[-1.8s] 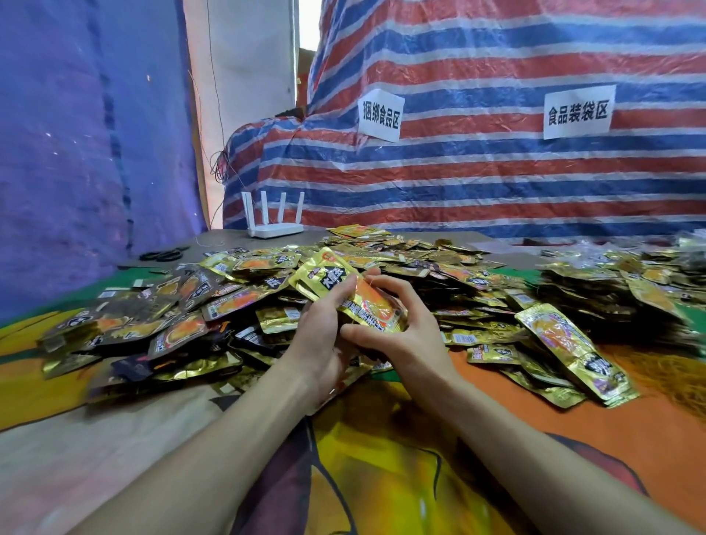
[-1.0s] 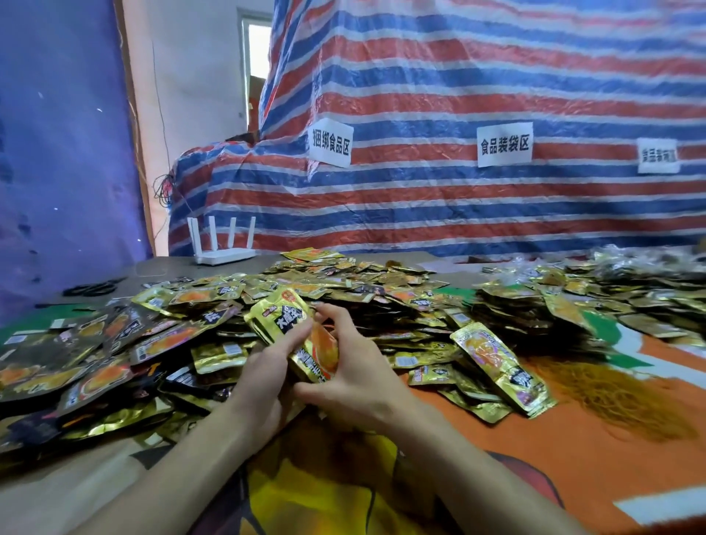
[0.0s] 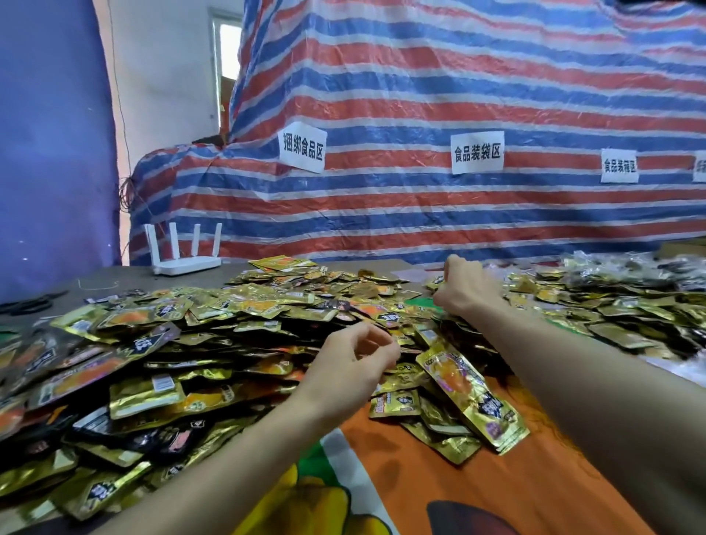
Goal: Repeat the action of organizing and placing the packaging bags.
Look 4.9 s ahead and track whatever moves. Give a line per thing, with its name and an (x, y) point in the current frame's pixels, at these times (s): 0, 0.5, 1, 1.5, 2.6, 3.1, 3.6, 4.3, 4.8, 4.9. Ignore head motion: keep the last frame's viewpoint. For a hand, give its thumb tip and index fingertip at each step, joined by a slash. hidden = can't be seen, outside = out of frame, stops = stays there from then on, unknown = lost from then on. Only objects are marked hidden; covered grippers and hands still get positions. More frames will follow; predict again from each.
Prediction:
bundle of gold snack packets: (437, 286) (433, 299) (429, 314) stops
bundle of black and gold snack packets: hidden hidden hidden hidden (219, 331) (196, 319) (225, 373) (229, 365) (255, 352) (259, 361)
left hand: (398, 342)/(399, 348) (264, 384)/(261, 375) (199, 422)/(189, 378) (195, 411)/(192, 382) (157, 279)/(162, 299) (150, 280)/(164, 285) (199, 318)/(185, 321) (196, 310)/(203, 318) (254, 355)/(261, 345) (257, 356)/(259, 340)
right hand: (438, 291)/(448, 279) (376, 320)/(383, 306) (253, 394)/(254, 359) (267, 364)/(255, 347) (290, 305)/(285, 300) (266, 321)/(253, 312) (188, 447)/(195, 410) (200, 381)/(211, 348) (239, 365)/(243, 336) (249, 372)/(243, 336)

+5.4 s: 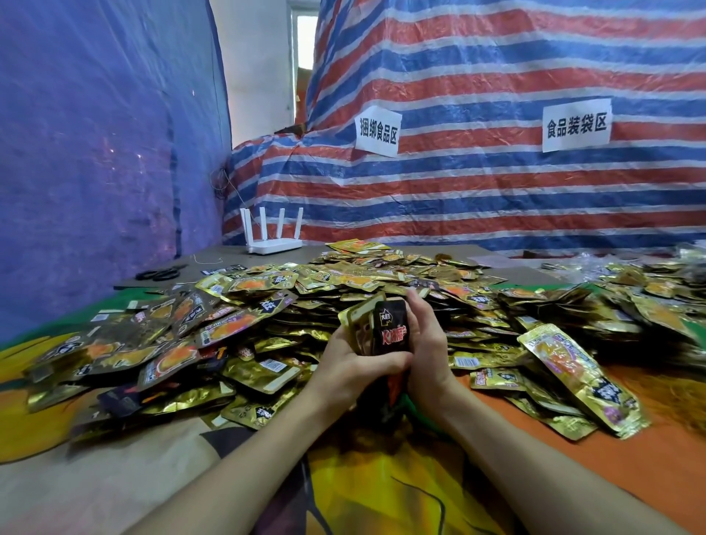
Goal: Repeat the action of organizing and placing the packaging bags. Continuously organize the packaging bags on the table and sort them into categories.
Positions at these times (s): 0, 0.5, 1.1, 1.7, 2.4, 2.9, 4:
bundle of black and gold snack packets: (383, 347) (371, 350) (390, 362) (380, 359) (357, 356) (360, 364) (349, 325)
yellow rubber band: hidden hidden hidden hidden (401, 343) (411, 320) (359, 340)
left hand: (408, 362)/(403, 324) (394, 360)/(395, 350) (423, 386)/(418, 331) (410, 378)/(411, 333) (374, 349)/(395, 325) (375, 361)/(394, 353) (342, 305)/(361, 311)
right hand: (407, 289)/(363, 305) (404, 288)/(386, 300) outside (533, 337)/(532, 351) (423, 332)/(410, 333) (412, 330)/(399, 299) (336, 384)/(352, 300)

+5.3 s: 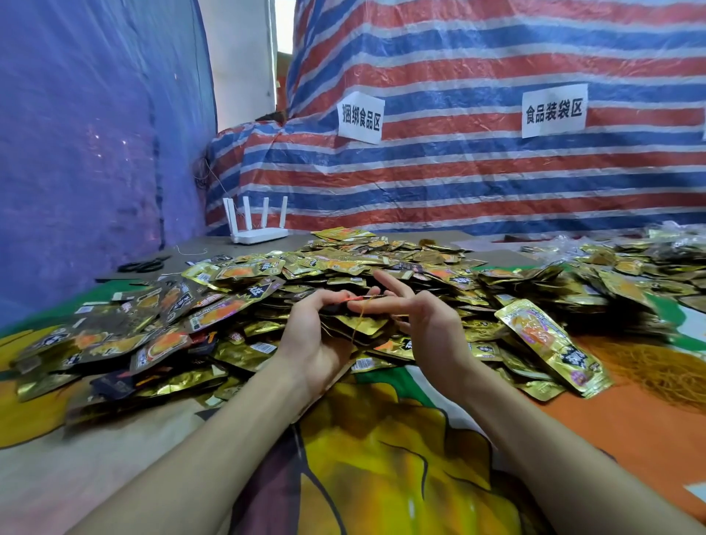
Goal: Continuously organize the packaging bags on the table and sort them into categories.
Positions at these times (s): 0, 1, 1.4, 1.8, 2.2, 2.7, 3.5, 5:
bundle of black and gold snack packets: (353, 311) (357, 311) (336, 300) (351, 311) (368, 317) (484, 247) (519, 269) (519, 269)
yellow rubber band: (360, 318) (369, 302) (331, 304) (364, 321) hidden hidden hidden hidden
left hand: (355, 300)/(362, 298) (358, 295)/(380, 284) (335, 280)/(361, 263) (354, 292)/(372, 291) (397, 311)/(396, 324) (427, 305)/(423, 313) (336, 332)/(334, 302) (257, 220)/(234, 217)
right hand: (406, 293)/(349, 308) (414, 318)/(376, 302) (399, 312)/(376, 306) (349, 350)/(364, 314) (358, 355)/(372, 321) (470, 272)/(503, 237) (403, 271)/(403, 252) (379, 242)/(387, 237)

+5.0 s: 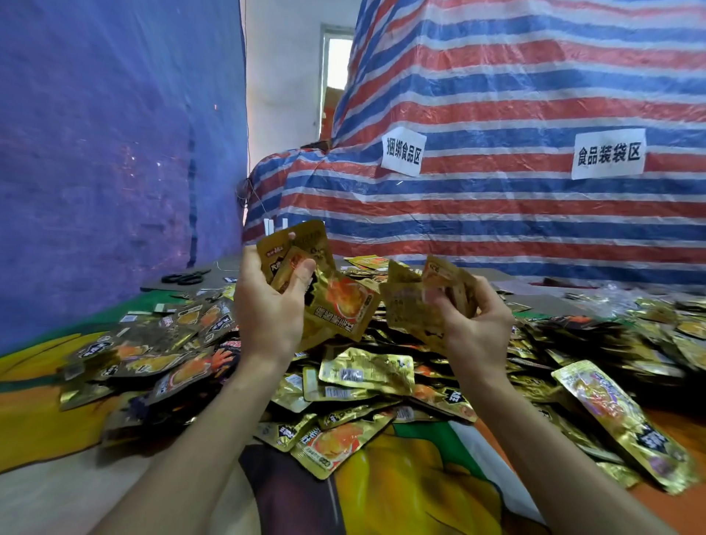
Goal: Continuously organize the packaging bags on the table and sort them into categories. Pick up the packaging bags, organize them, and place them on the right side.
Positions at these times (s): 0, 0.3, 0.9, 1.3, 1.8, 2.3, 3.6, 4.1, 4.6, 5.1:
bundle of gold snack packets: (331, 296) (380, 324) (405, 364) (397, 379) (409, 361) (406, 372) (416, 411) (444, 409) (470, 406) (434, 384)
left hand: (312, 253)/(289, 248) (365, 293)/(343, 269) (393, 315)/(385, 328) (414, 337)/(400, 348) (408, 333)/(391, 356) (412, 343)/(397, 348) (435, 429)/(446, 401) unknown
right hand: (430, 285)/(440, 280) (409, 296)/(416, 290) (434, 286)/(427, 301) (440, 289)/(416, 328) (430, 312)/(430, 308) (431, 342)/(411, 330) (427, 324)/(421, 336) (628, 390)/(617, 390) outside outside

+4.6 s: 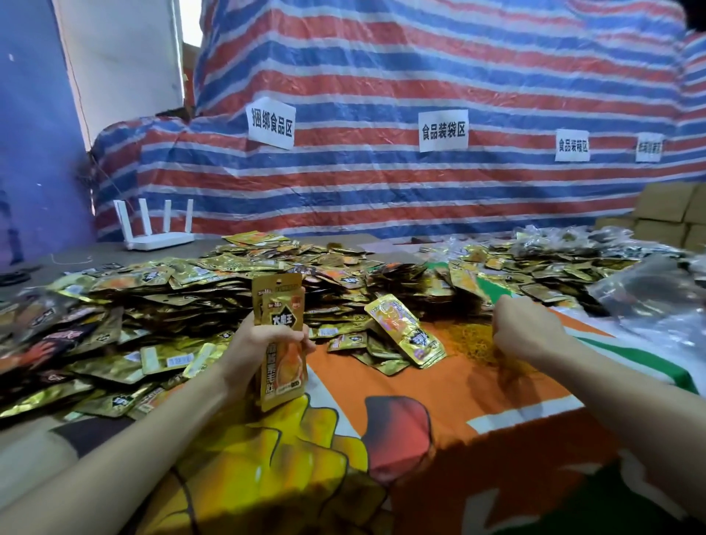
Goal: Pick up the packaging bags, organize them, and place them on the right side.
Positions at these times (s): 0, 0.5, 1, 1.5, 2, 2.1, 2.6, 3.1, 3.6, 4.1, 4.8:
bundle of gold snack packets: (280, 340) (253, 329) (223, 333) (208, 340) (210, 346) (212, 346) (182, 317) (197, 308) (206, 310) (298, 268) (343, 281)
yellow rubber band: hidden hidden (278, 289) (261, 318) (258, 298) (272, 309) (203, 331) hidden hidden hidden hidden
left hand: (314, 346)/(318, 337) (276, 327)/(283, 325) (239, 323)/(265, 314) (229, 332)/(245, 329) (232, 344)/(248, 332) (233, 343)/(249, 334) (193, 289)/(204, 299) (206, 288)/(240, 290) (221, 292)/(252, 306) (290, 305)/(290, 307) (272, 357)/(272, 335)
right hand: (512, 326)/(505, 329) (491, 308)/(491, 303) (272, 297)/(275, 285) (262, 327)/(259, 318) (274, 301)/(260, 272) (260, 317)/(255, 281) (192, 360)/(198, 316) (196, 351)/(225, 303) (202, 361)/(236, 306) (300, 291)/(321, 268) (344, 283)/(357, 283)

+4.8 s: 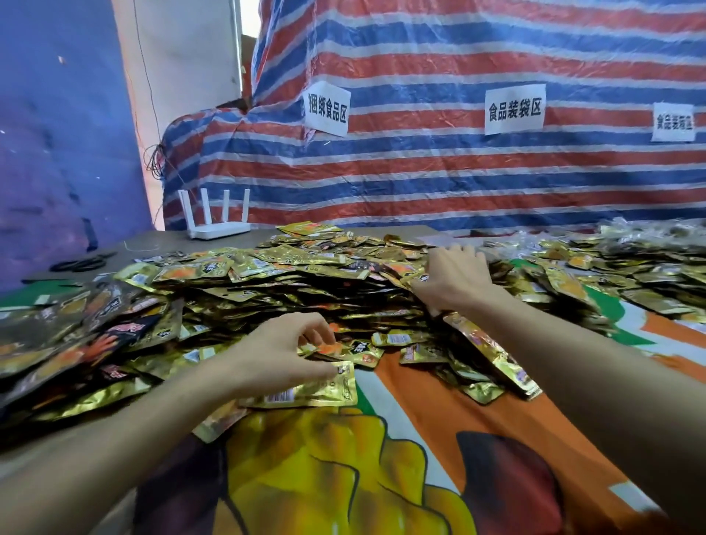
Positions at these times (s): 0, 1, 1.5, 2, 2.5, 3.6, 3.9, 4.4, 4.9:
bundle of gold snack packets: (417, 280) (437, 288) stops
bundle of gold snack packets: hidden hidden (287, 264) (241, 246) (314, 315) (325, 306) (327, 294) (325, 343) (314, 360)
left hand: (340, 370)/(339, 342) (255, 319)/(267, 280) (237, 283)/(247, 274) (193, 224)/(198, 226) (287, 269)/(286, 285) (275, 297)/(289, 302) (306, 306)/(309, 296) (343, 340)/(324, 302) (340, 368)/(341, 339)
right hand: (417, 282)/(432, 283) (343, 290)/(336, 255) (354, 272)/(349, 271) (349, 254)/(367, 245) (321, 304)/(302, 313) (342, 287)/(327, 272) (326, 275)/(322, 277) (322, 291)/(316, 292) (320, 285)/(294, 314)

